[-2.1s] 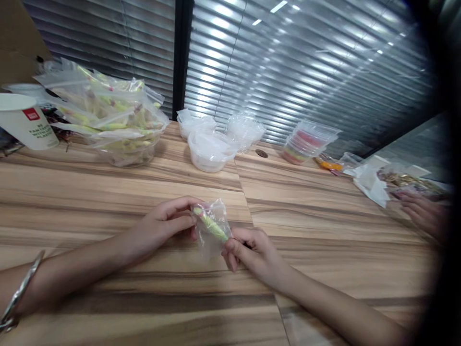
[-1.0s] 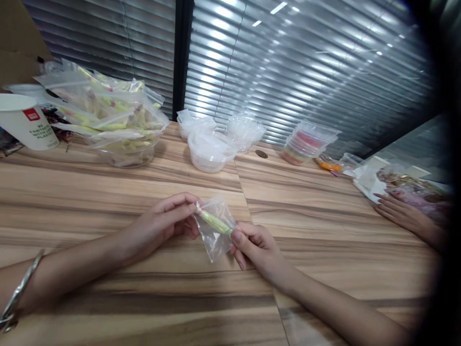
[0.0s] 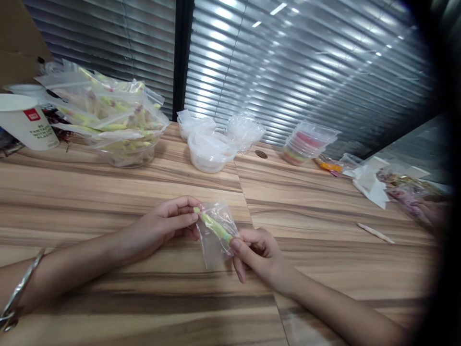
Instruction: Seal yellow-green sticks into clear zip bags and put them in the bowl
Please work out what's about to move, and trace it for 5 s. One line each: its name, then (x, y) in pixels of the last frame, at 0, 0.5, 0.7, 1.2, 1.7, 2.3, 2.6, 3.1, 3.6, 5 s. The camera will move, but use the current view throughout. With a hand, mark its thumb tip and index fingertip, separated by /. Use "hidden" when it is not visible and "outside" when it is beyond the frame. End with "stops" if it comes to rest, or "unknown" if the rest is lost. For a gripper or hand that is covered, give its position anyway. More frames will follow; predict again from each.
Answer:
clear zip bag with yellow-green stick: (216, 232) (218, 231) (218, 227) (214, 224) (217, 225) (219, 233) (222, 229) (219, 216) (221, 222) (220, 220)
left hand: (201, 216)/(206, 214) (201, 217)/(208, 212) (203, 217)/(207, 213) (200, 214)/(206, 213) (200, 213)/(199, 210) (200, 222)/(198, 225) (202, 224)/(203, 225) (201, 224)/(188, 224) (203, 233)/(190, 231) (203, 228)/(192, 224)
right hand: (231, 240)/(229, 262) (232, 242)/(232, 262) (234, 235)/(240, 260) (232, 231)/(230, 257) (236, 223)/(231, 255) (234, 225)/(228, 257) (240, 218)/(229, 244) (230, 229)/(226, 247) (233, 225)/(232, 250) unknown

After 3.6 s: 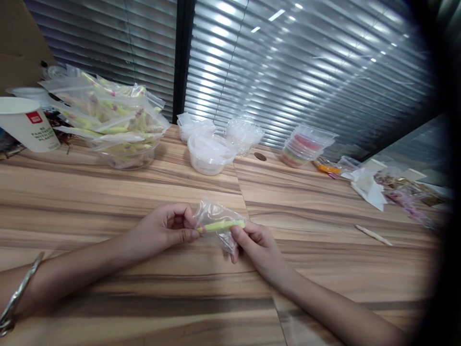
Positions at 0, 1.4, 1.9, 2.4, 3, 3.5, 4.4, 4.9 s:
clear zip bag with yellow-green stick: (220, 224) (219, 222) (219, 223) (219, 225) (212, 234) (210, 236) (193, 242) (189, 246)
cream stick with pink tip: (375, 235) (375, 235) hidden hidden (235, 226) (232, 230) (229, 219) (227, 224)
left hand: (202, 235)/(190, 232) (202, 229)/(191, 226) (201, 228)/(192, 227) (203, 227)/(193, 227) (200, 222)/(197, 220) (201, 223)/(202, 221) (198, 210)/(200, 205) (202, 216)/(204, 215)

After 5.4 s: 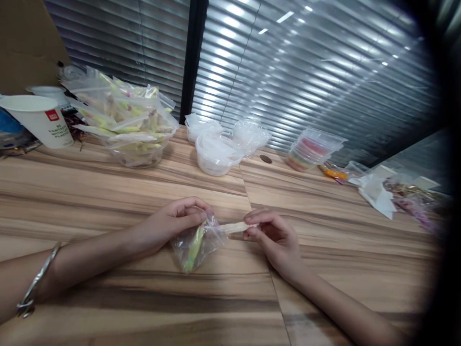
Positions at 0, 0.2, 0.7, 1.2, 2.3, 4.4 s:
clear zip bag with yellow-green stick: (197, 244) (197, 245) (199, 226) (205, 231) (211, 237) (203, 210)
cream stick with pink tip: (232, 229) (224, 235) (224, 222) (226, 228) (228, 242) (221, 218)
left hand: (210, 214)/(212, 215) (210, 218)/(213, 217) (204, 213)/(212, 199) (207, 236)/(221, 214) (210, 245)/(226, 221) unknown
right hand: (249, 231)/(248, 226) (243, 236)/(240, 233) (238, 229)/(239, 225) (242, 227)/(244, 224) (240, 234)/(250, 253) (229, 216)/(220, 214)

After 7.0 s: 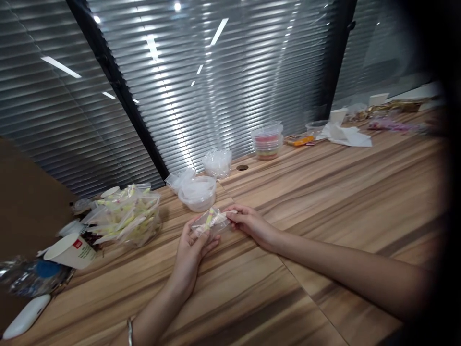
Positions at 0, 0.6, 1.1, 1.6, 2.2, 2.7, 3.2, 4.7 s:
clear zip bag with yellow-green stick: (210, 222) (209, 222) (206, 221) (207, 224) (214, 224) (213, 225) (214, 231) (220, 226)
left hand: (212, 229)/(203, 218) (213, 230)/(203, 220) (204, 228)/(199, 220) (208, 230)/(200, 222) (212, 232)/(208, 223) (215, 233)/(210, 222) (222, 239)/(218, 227) (214, 231)/(214, 223)
right hand: (228, 215)/(223, 214) (226, 218)/(221, 218) (229, 214)/(228, 216) (225, 216)/(232, 230) (229, 213)/(231, 218) (230, 212)/(228, 209) (226, 220)/(225, 210) (228, 216)/(231, 210)

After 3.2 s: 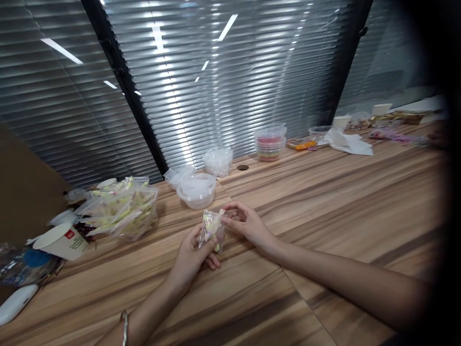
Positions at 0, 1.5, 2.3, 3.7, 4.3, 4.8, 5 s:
clear zip bag with yellow-green stick: (211, 230) (218, 225) (220, 230) (215, 247) (220, 255) (227, 261) (229, 248)
cream stick with pink tip: (215, 225) (217, 223) (219, 231) (211, 249) (215, 257) (226, 262) (230, 249)
left hand: (219, 239)/(215, 226) (211, 230)/(211, 222) (217, 237)/(217, 226) (209, 233)/(210, 228) (211, 237)/(212, 238) (214, 246)/(214, 254) (218, 247)/(217, 246)
right hand: (224, 219)/(224, 210) (226, 216)/(229, 210) (226, 217)/(226, 215) (219, 240)/(225, 236) (223, 239)/(224, 237) (221, 241)/(217, 232) (222, 230)/(218, 222)

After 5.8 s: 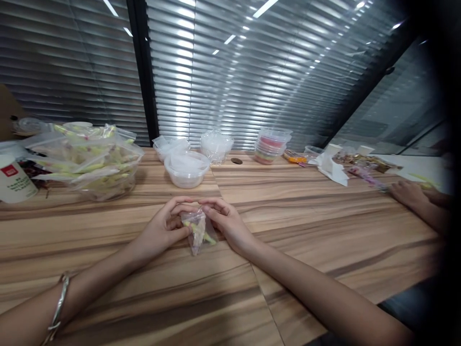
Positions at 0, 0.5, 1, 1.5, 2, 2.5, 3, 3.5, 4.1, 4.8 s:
clear zip bag with yellow-green stick: (198, 231) (197, 237) (199, 242) (205, 231) (209, 239) (204, 226) (201, 225) (199, 226) (199, 227) (194, 231)
cream stick with pink tip: (199, 234) (198, 239) (201, 247) (207, 235) (212, 241) (206, 232) (202, 232) (198, 231) (199, 232) (193, 234)
left hand: (195, 226)/(193, 201) (196, 229)/(194, 209) (198, 236)/(202, 221) (196, 228)/(199, 210) (194, 228)/(203, 208) (190, 216)/(189, 200) (189, 214)/(189, 199) (191, 214)/(192, 220) (191, 216)/(192, 222) (189, 214)/(186, 225)
right hand: (206, 209)/(202, 205) (204, 210)/(207, 216) (204, 213)/(207, 219) (211, 204)/(211, 209) (207, 207)/(209, 215) (204, 208)/(201, 208) (203, 212)/(206, 213) (204, 211)/(212, 212) (203, 211)/(212, 214) (203, 213)/(205, 218)

